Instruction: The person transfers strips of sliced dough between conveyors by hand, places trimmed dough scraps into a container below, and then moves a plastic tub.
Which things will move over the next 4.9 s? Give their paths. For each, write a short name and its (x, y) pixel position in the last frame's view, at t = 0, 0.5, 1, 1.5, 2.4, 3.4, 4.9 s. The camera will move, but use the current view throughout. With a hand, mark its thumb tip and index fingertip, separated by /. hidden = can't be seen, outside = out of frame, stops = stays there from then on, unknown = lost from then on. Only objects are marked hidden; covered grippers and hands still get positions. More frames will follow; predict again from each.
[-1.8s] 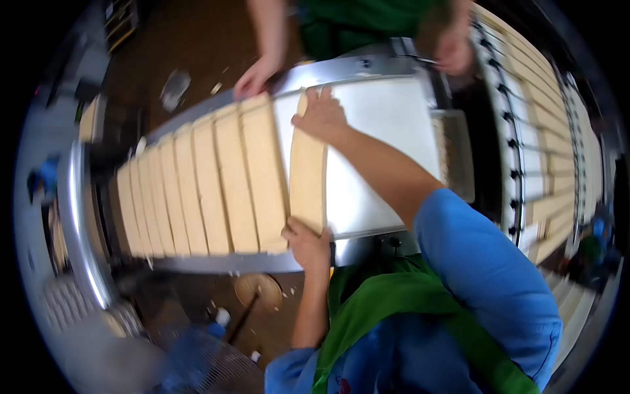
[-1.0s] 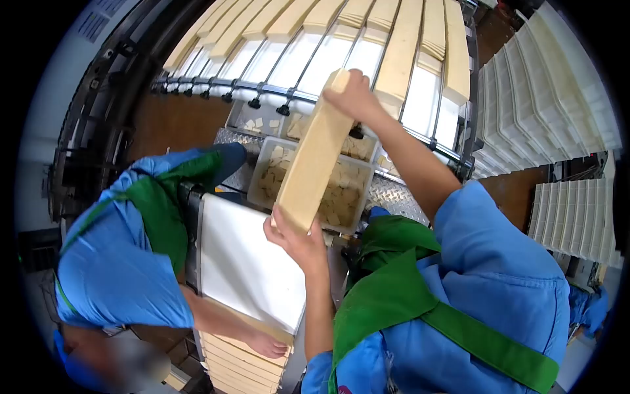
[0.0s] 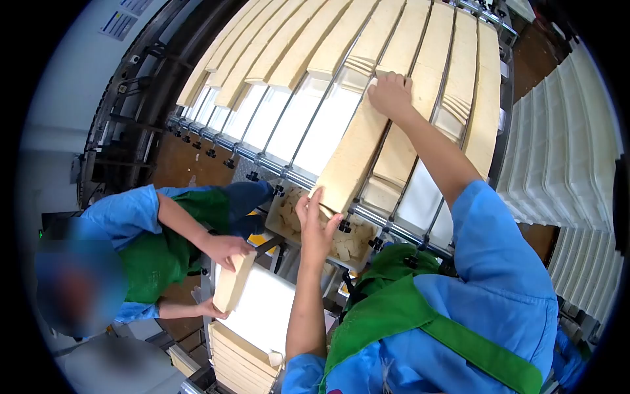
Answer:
long stacked dough strip: (354, 153) (371, 113) stops
long stacked dough strip: hidden hidden (242, 352) (242, 352) (239, 350) (265, 246) (318, 131)
left hand: (338, 215)/(320, 189) (318, 219)/(298, 199) (291, 293)/(269, 288) (280, 362)/(271, 375) (273, 354)/(266, 363) (267, 288)/(234, 283) (278, 272)/(263, 264)
right hand: (372, 88)/(381, 80) (331, 196)/(331, 191) (332, 190)/(329, 188) (255, 217)/(251, 209) (219, 340)/(211, 326) (281, 170)/(311, 146) (316, 94)/(332, 78)

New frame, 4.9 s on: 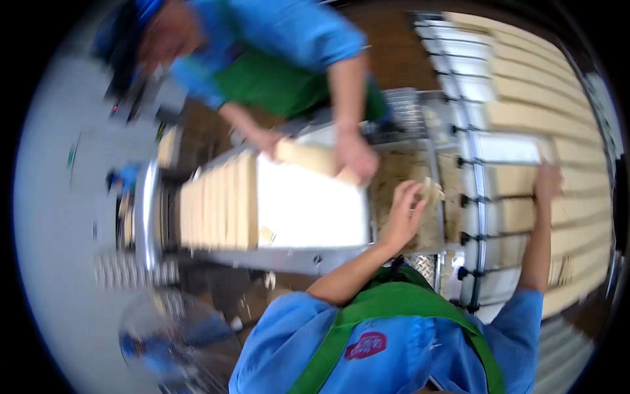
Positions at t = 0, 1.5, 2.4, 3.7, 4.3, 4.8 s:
long stacked dough strip: (246, 199) (241, 200) (420, 163) (512, 146) (518, 148) (517, 144)
small dough scrap: hidden hidden hidden (477, 144) (381, 186) (317, 245)
left hand: (420, 204)/(420, 185) (263, 238)/(243, 229) (364, 186)/(349, 154) (477, 149)/(482, 132) (385, 202)/(374, 175) (315, 233)/(311, 224)
right hand: (542, 160)/(553, 166) (238, 172)/(246, 156) (468, 138)/(493, 150) (537, 133)/(553, 144) (529, 141)/(544, 144) (352, 224)/(357, 223)

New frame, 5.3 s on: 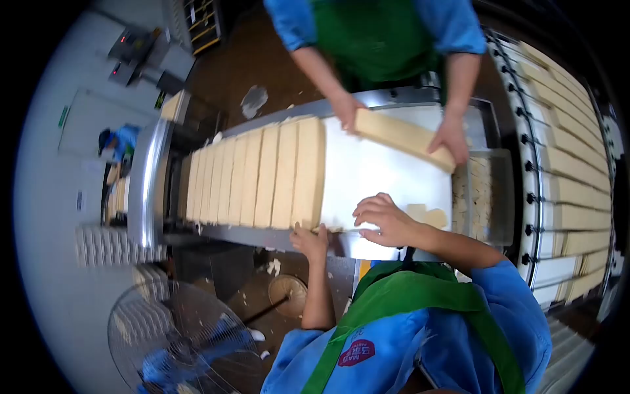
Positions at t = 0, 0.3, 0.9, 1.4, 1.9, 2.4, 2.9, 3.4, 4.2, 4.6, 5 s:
long stacked dough strip: (309, 173) (293, 169) (308, 165) (443, 173) (554, 278) (567, 277) (570, 273) (574, 268) stops
left hand: (319, 227)/(293, 224) (318, 220)/(292, 215) (333, 216)/(304, 208) (400, 208)/(387, 185) (516, 292)/(535, 272) (542, 286)/(554, 278) (544, 280)/(556, 274) (523, 232)/(531, 209) (486, 387)/(514, 342) unknown
right hand: (363, 235)/(361, 228) (327, 174)/(331, 152) (315, 135)/(326, 114) (457, 149)/(484, 150) (569, 262)/(568, 271) (580, 257)/(577, 263) (583, 262)/(586, 264) (558, 242)/(564, 233) (513, 213)/(530, 193) (512, 208)/(530, 194) (512, 206)/(529, 194)

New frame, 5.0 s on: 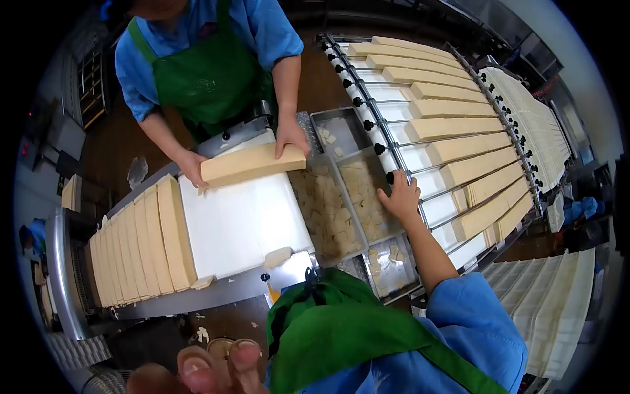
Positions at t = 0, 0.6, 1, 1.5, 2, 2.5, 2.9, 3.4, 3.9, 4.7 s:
long stacked dough strip: (176, 232) (176, 232) (176, 232) (182, 228) (185, 227) (238, 207) (362, 213) (450, 274) (464, 261) (478, 250)
right hand: (380, 191)/(396, 172) (379, 192)/(395, 171) (374, 185)/(390, 168) (234, 204)/(236, 181) (160, 196)/(168, 178) (234, 172)/(250, 148) (407, 193)/(434, 199) (483, 238)/(483, 242) (491, 233)/(492, 235) (444, 206)/(446, 201)

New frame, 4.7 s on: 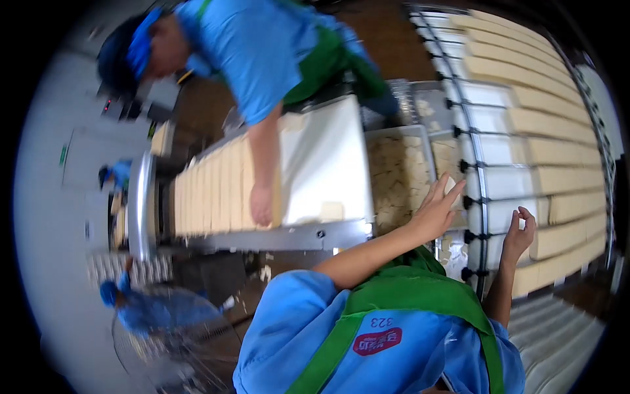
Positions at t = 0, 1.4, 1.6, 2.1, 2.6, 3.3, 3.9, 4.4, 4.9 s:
long stacked dough strip: hidden (253, 178) (262, 178) (346, 162) (481, 217) (507, 215) (533, 219) (516, 215) (522, 214)
left hand: (450, 210)/(462, 183) (267, 214)/(249, 212) (270, 216)/(253, 210) (311, 200)/(298, 178) (433, 249)/(449, 208) (472, 239)/(484, 206) (439, 207)/(450, 173) (465, 239)/(473, 206) (470, 245)/(477, 207)
right hand: (517, 213)/(521, 208) (238, 147)/(245, 131) (252, 145)/(262, 128) (364, 136)/(402, 131) (529, 203)/(532, 211) (546, 205)/(550, 210) (478, 225)/(479, 214) (532, 236)/(556, 235) (523, 246)/(551, 232)

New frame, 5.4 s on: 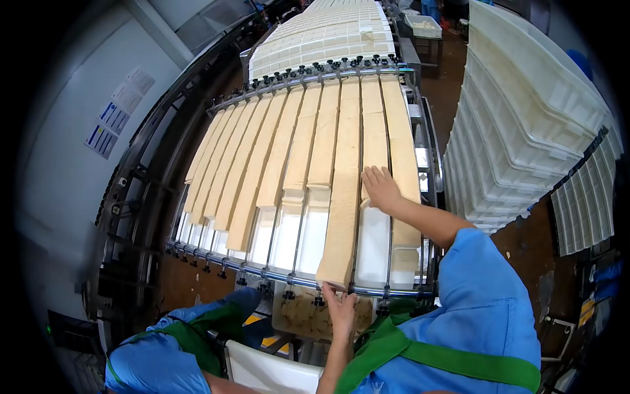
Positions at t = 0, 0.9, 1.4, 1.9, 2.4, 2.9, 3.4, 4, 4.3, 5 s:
long stacked dough strip: hidden outside outside outside outside outside (267, 370) (293, 284) (297, 268) (294, 240)
left hand: (351, 296)/(325, 280) (326, 290)/(315, 284) unknown
right hand: (373, 205)/(364, 173) (372, 200)/(365, 166) (338, 233)/(318, 212) (273, 370)/(250, 364) outside outside/(233, 392) (247, 355)/(246, 331) (296, 224)/(309, 213) (300, 209)/(309, 198) (292, 296)/(284, 296)

